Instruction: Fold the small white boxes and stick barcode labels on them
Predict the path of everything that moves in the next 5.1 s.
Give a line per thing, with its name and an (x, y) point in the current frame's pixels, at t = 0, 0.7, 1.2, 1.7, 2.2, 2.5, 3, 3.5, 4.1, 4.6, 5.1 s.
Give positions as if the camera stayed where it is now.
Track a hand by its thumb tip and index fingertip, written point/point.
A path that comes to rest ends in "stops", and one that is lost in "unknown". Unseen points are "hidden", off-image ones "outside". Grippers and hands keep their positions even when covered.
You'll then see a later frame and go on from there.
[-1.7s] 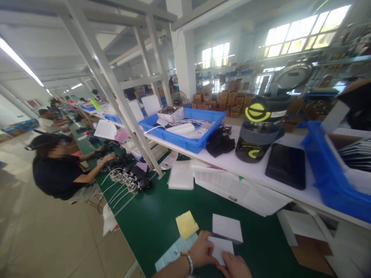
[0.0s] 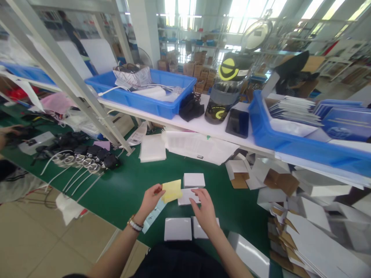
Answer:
yellow sticker sheet: (172, 191) (174, 215) (175, 218) (172, 226) (162, 203) (157, 203) stops
left hand: (165, 190)/(162, 194) (171, 210)/(168, 212) (168, 216)/(165, 218) (168, 224)/(165, 227) (162, 217)/(160, 218) (175, 248)/(172, 243) (176, 241)/(174, 243) stops
right hand: (193, 199)/(191, 192) (183, 210)/(180, 215) (188, 217)/(186, 213) (179, 218)/(177, 222) (192, 230)/(191, 233) (186, 240)/(187, 242) (183, 241)/(182, 243) (182, 239)/(183, 241) (182, 241)/(188, 240) (181, 242)/(184, 236) (181, 241)/(182, 237)

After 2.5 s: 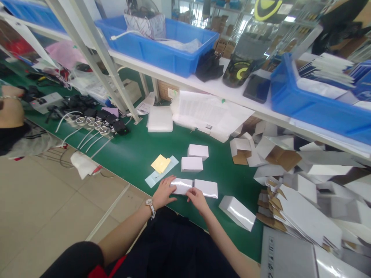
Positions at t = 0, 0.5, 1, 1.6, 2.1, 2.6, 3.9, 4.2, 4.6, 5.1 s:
yellow sticker sheet: (161, 164) (161, 164) (161, 164) (161, 164) (161, 164) (161, 164) (161, 164) (161, 164) (164, 162) (175, 175)
left hand: (176, 198)/(174, 194) (177, 193)/(176, 194) (177, 193)/(175, 194) (177, 193)/(175, 194) (176, 193)/(176, 193) (175, 193)/(176, 193) (179, 195)/(175, 193) (171, 180)/(167, 179) (158, 161)/(157, 163) (175, 160)/(176, 164)
right hand: (186, 193)/(187, 195) (183, 194)/(182, 195) (182, 193)/(183, 194) (183, 194)/(187, 194) (181, 194)/(184, 191) (182, 194)/(182, 191) (182, 193)/(185, 193) (188, 189)/(189, 190) (193, 179)/(192, 181) (178, 160)/(176, 161)

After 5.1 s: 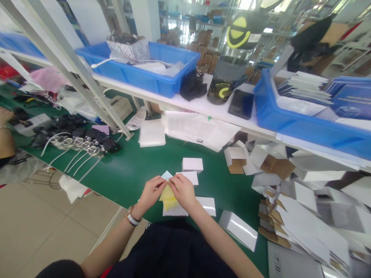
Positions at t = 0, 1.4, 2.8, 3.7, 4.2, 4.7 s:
yellow sticker sheet: (169, 198) (172, 169) stops
left hand: (167, 183)/(168, 187) (199, 216)/(200, 214) (199, 214)/(200, 214) (199, 213)/(200, 214) (199, 214)/(199, 214) (167, 168)/(159, 166)
right hand: (170, 182)/(169, 183) (208, 213)/(208, 214) (207, 213)/(209, 211) (206, 214)/(203, 213) (202, 211)/(205, 213) (205, 211)/(202, 208)

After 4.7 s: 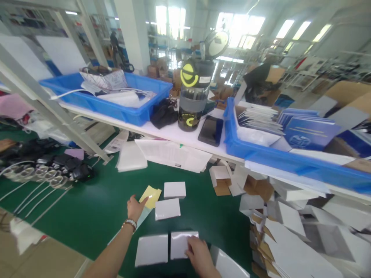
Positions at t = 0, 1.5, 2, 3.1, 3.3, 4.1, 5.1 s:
small white box: (183, 244) (186, 237) stops
yellow sticker sheet: (151, 197) outside outside outside outside (192, 208) (192, 208)
left hand: (147, 197)/(139, 195) outside outside outside outside outside/(227, 273) outside
right hand: (188, 252)/(186, 248) outside outside outside outside outside outside

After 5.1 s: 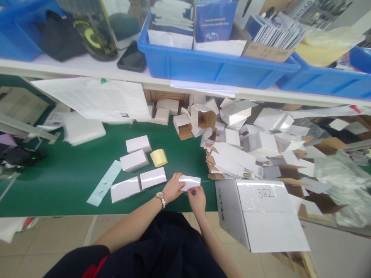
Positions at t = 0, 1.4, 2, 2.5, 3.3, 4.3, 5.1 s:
small white box: (190, 183) (190, 184) (188, 182) (184, 185) (126, 187) (89, 181) (89, 181)
blue-backed barcode label strip: (105, 183) (105, 183) (105, 183) (105, 183) (105, 183) (101, 187) (50, 193)
left hand: (184, 190)/(183, 190) (183, 191)/(182, 190) (182, 191)/(183, 190) (182, 192)/(182, 190) (113, 196)/(118, 180) (98, 187)/(100, 186) (40, 166)/(51, 165)
right hand: (191, 191)/(189, 192) (192, 190)/(195, 188) (189, 191)/(190, 192) (192, 192)/(189, 192) (156, 193)/(148, 187) (131, 188)/(135, 186) (63, 163)/(73, 160)

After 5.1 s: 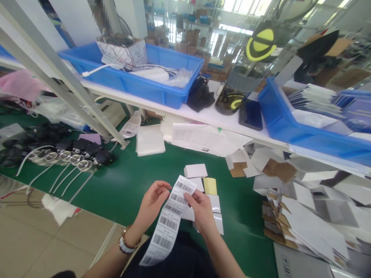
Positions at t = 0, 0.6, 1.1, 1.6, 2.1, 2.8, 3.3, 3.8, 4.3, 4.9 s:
blue-backed barcode label strip: (169, 220) (189, 219) (197, 196) (195, 212) (194, 212) (190, 208) (184, 211) (185, 203) (176, 205) (171, 180)
white barcode label: (185, 186) (198, 196) (198, 188) (197, 204) (195, 198) (193, 195) (192, 191) (191, 187) (201, 181) (200, 168)
left hand: (170, 192)/(171, 191) (187, 200)/(185, 201) (195, 200)/(194, 190) (194, 203)/(189, 205) (194, 200)/(189, 209) (190, 195)/(185, 204) (189, 196)/(182, 204) (188, 191)/(182, 200) (175, 184)/(171, 195) (190, 174)/(190, 165)
right hand: (184, 193)/(182, 188) (201, 201)/(195, 195) (199, 202)/(198, 200) (197, 203)/(197, 206) (198, 198)/(198, 206) (199, 195)/(200, 195) (200, 191)/(199, 191) (200, 188)/(200, 189) (207, 181)/(207, 184) (204, 166)/(205, 170)

